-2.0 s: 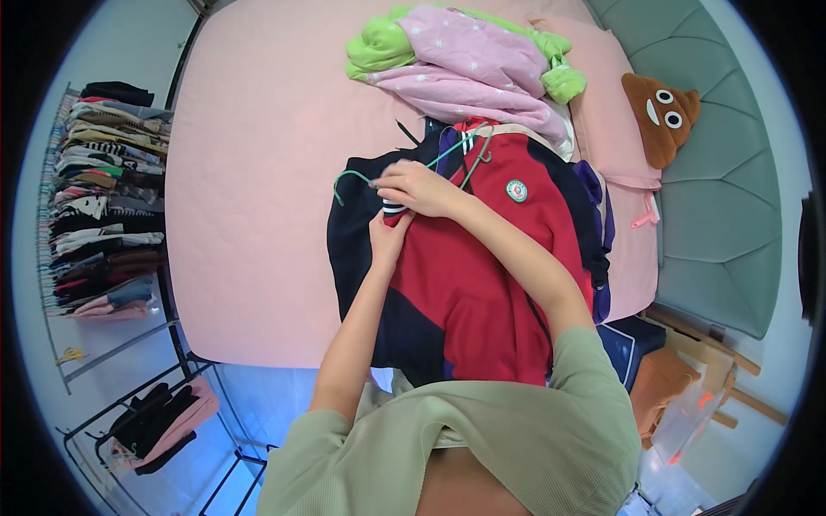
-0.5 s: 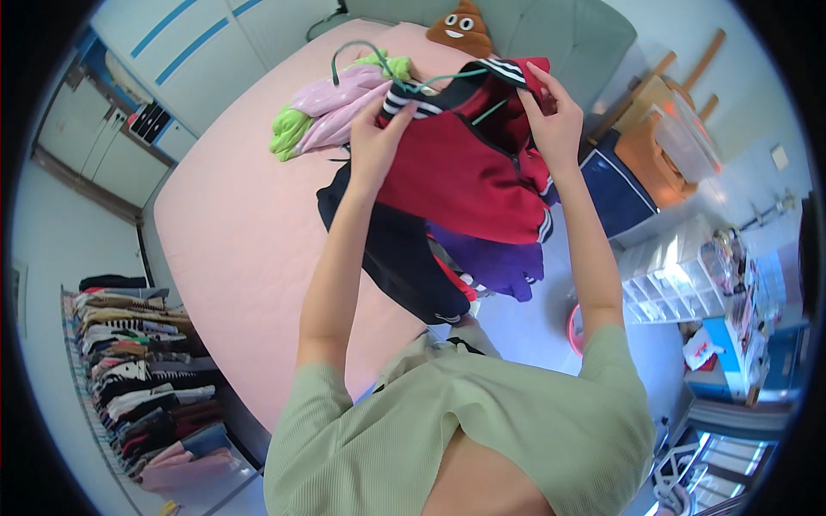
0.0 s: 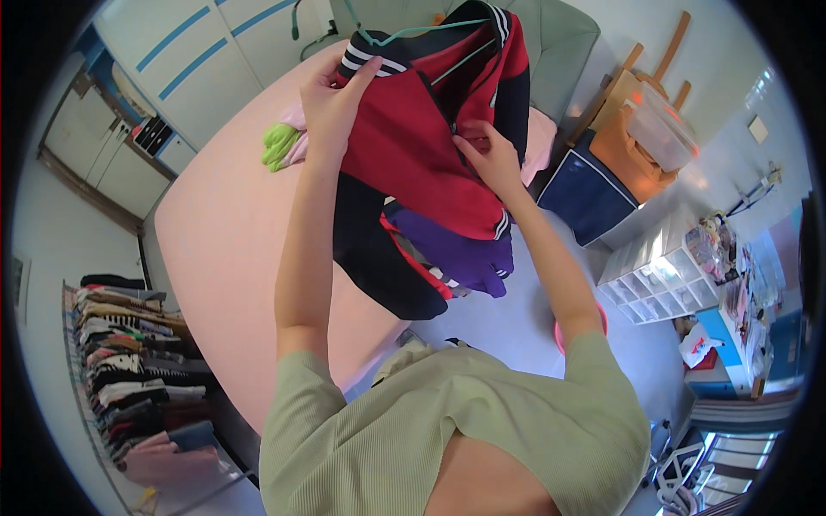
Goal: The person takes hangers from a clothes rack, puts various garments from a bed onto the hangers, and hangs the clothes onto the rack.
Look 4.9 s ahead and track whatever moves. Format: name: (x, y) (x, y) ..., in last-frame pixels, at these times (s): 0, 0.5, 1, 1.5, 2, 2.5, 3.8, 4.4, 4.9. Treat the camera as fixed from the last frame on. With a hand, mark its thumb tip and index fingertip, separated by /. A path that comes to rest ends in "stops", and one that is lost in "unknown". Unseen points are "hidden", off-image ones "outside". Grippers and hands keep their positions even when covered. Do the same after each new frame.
red and navy zip jacket: (432, 144) (407, 234) (334, 386) (280, 476) (290, 507) (272, 497) outside outside outside
green hanger: (400, 36) (333, 163) (236, 408) (224, 498) outside outside outside outside outside
left hand: (372, 65)/(364, 60) (292, 199)/(284, 193) (232, 397)/(228, 392) (224, 492)/(222, 488) (242, 515)/(238, 513) outside outside outside outside
right hand: (455, 140)/(468, 132) (412, 205)/(417, 202) (332, 335)/(330, 338) (284, 447)/(289, 444) (262, 467)/(263, 469) (247, 468)/(251, 471) outside outside outside

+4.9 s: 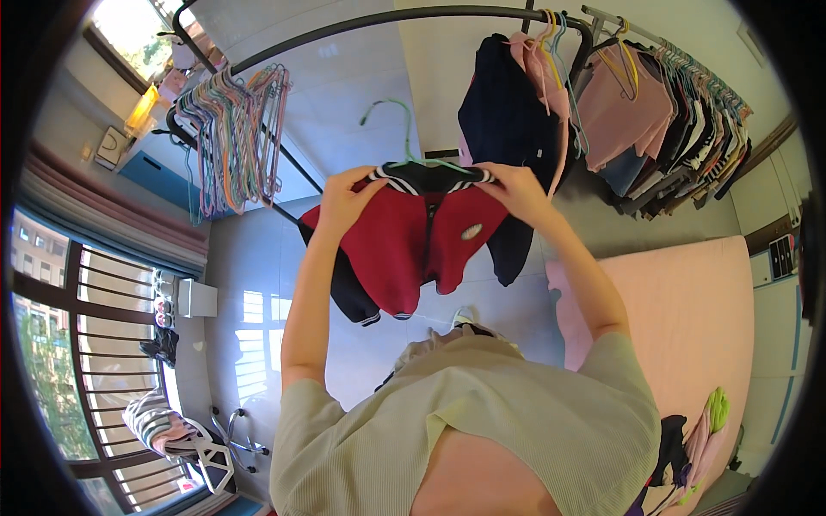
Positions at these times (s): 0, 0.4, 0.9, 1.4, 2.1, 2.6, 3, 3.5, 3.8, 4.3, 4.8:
red and navy zip jacket: (419, 232) (433, 199) (457, 161) (483, 147) (485, 144) (489, 133) (495, 129) (498, 127) (499, 121) (533, 142) (533, 142)
green hanger: (416, 163) (414, 131) (454, 89) (516, 86) (515, 69) (527, 59) (531, 62) (524, 52) (531, 54) stops
left hand: (384, 183)/(379, 171) (385, 148)/(380, 140) (397, 103)/(398, 101) (463, 84)/(465, 80) (460, 69)/(461, 65) (487, 53)/(489, 51) (496, 60)/(500, 51) (517, 102)/(511, 70) (559, 128)/(564, 101) (629, 184)/(639, 160) (629, 148)/(627, 126)
right hand: (480, 186)/(474, 168) (507, 164)/(500, 150) (527, 152)/(530, 139) (535, 126)/(547, 111) (564, 153)/(566, 145) (555, 137)/(560, 131) (554, 135)/(563, 122) (555, 157)/(567, 140) (586, 192)/(602, 175) (643, 240)/(656, 224) (632, 173)/(638, 156)

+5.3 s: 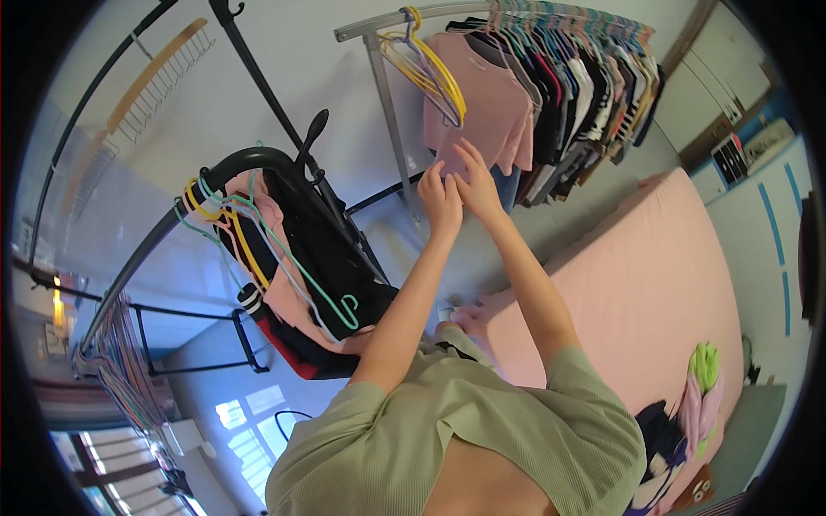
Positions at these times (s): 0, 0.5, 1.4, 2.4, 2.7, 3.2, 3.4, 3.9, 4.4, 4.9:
purple and beige jacket: (665, 471) (665, 471) (665, 471) (665, 471) (665, 471) (665, 471) (665, 471) (665, 471) (665, 471) (647, 492)
purple hanger: (421, 77) (421, 74) (443, 78) (591, 348) (611, 438) outside outside outside (655, 515) (676, 476)
left hand: (451, 180)/(441, 164) (439, 122)/(428, 111) (465, 125)/(454, 114) (564, 296)/(565, 289) (592, 391)/(593, 384) (595, 510)/(598, 507) outside (643, 500)/(639, 499) (648, 467)/(648, 466) (649, 452)/(645, 448)
right hand: (454, 174)/(456, 148) (449, 134)/(448, 112) (483, 142)/(482, 137) (626, 388)/(621, 384) (619, 451)/(626, 449) outside outside outside (662, 504)/(655, 505) (678, 457)/(680, 458)

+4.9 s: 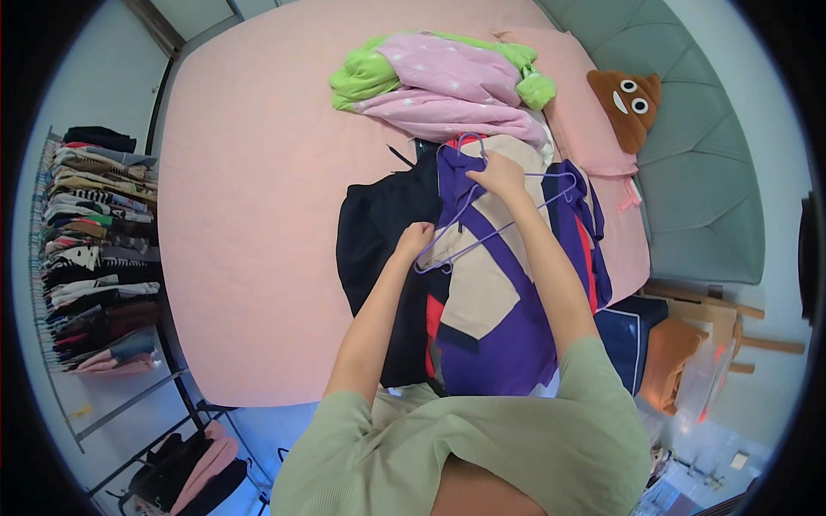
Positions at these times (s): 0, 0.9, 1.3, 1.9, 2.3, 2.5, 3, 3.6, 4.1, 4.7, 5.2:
purple and beige jacket: (497, 271) (510, 262) (495, 270) (485, 285) (483, 279) (481, 274) (487, 275) (493, 292) (508, 347) (525, 456) (536, 491)
purple hanger: (490, 209) (543, 189) (482, 152) (420, 211) (415, 212) (410, 213) (436, 226) (439, 197) (554, 248) outside outside
left hand: (432, 228)/(429, 226) (444, 209)/(441, 211) (412, 206)/(409, 213) (417, 231)/(410, 212) (394, 223)/(393, 213) (392, 230)/(393, 223) (425, 247)/(424, 237) (433, 208)/(435, 197) (467, 296)/(476, 268) (563, 495)/(578, 479) outside
right hand: (470, 175)/(484, 163) (538, 143)/(544, 140) (471, 105)/(481, 103) (386, 240)/(394, 223) (459, 162)/(470, 154) (472, 140)/(474, 139) (460, 126)/(466, 123) (498, 165)/(499, 148) (633, 287)/(651, 267) outside outside

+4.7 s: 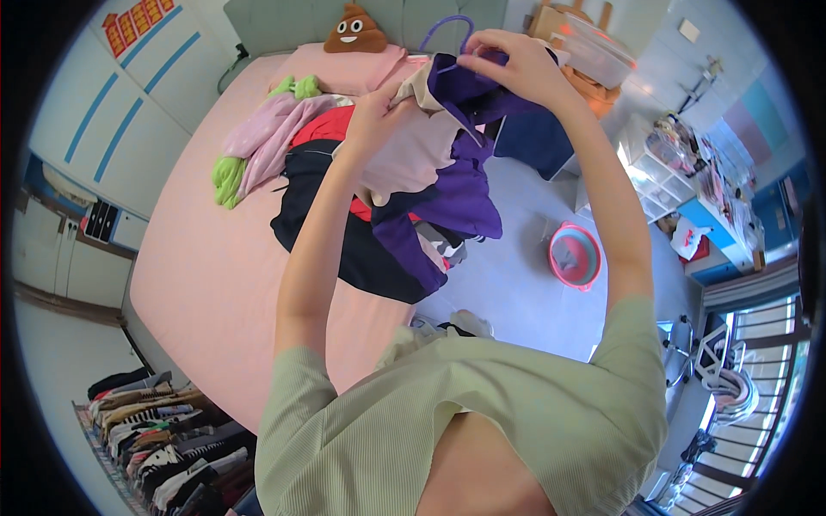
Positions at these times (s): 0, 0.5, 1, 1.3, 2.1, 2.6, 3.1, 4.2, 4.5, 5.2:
purple and beige jacket: (445, 161) (563, 206) (613, 314) (581, 338) (532, 462) (530, 513) outside outside outside outside
purple hanger: (465, 62) (643, 170) (691, 269) (659, 305) (565, 493) outside outside outside outside outside
left hand: (412, 102)/(412, 93) (544, 150)/(544, 134) (571, 221)/(573, 205) (523, 276)/(521, 263) (474, 478)/(465, 478) outside outside outside outside outside
right hand: (463, 60)/(470, 53) (632, 140)/(627, 144) (681, 234)/(672, 213) (649, 287)/(645, 284) (584, 385)/(583, 374) (549, 453)/(550, 441) outside outside outside outside

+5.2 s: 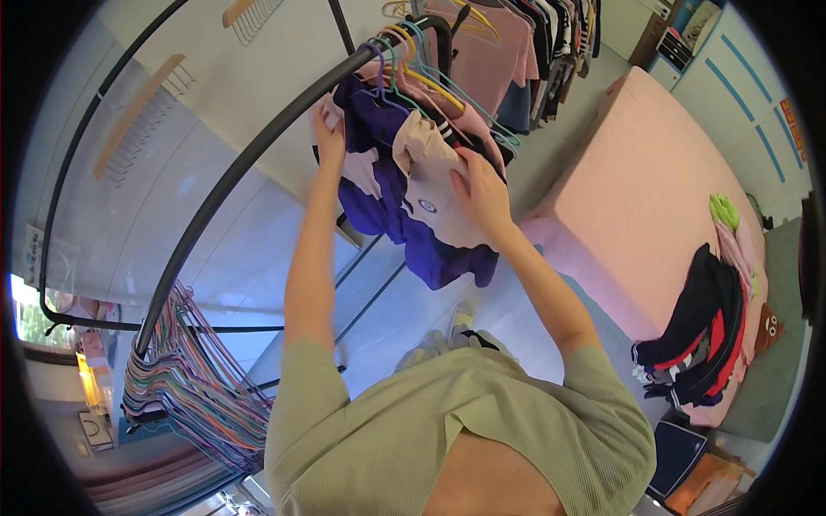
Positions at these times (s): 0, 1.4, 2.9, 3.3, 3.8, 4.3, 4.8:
purple and beige jacket: (413, 187) (454, 193) stops
white hanger: hidden hidden (440, 17) (443, 19) (443, 16) (441, 22) (477, 25)
yellow hangers: (467, 22) (467, 22) (465, 9) (475, 4) stops
left hand: (339, 116)/(325, 102) (562, 179)/(562, 174) (474, 36)/(464, 36) (476, 30)/(468, 29) (475, 26)/(466, 27) (474, 29)/(464, 28) (523, 51)/(511, 43)
right hand: (455, 174)/(460, 157) (598, 211)/(604, 188) (488, 49)/(488, 46) (488, 42)/(488, 26) (485, 29)/(482, 27) (480, 32)/(479, 27) (504, 35)/(500, 31)

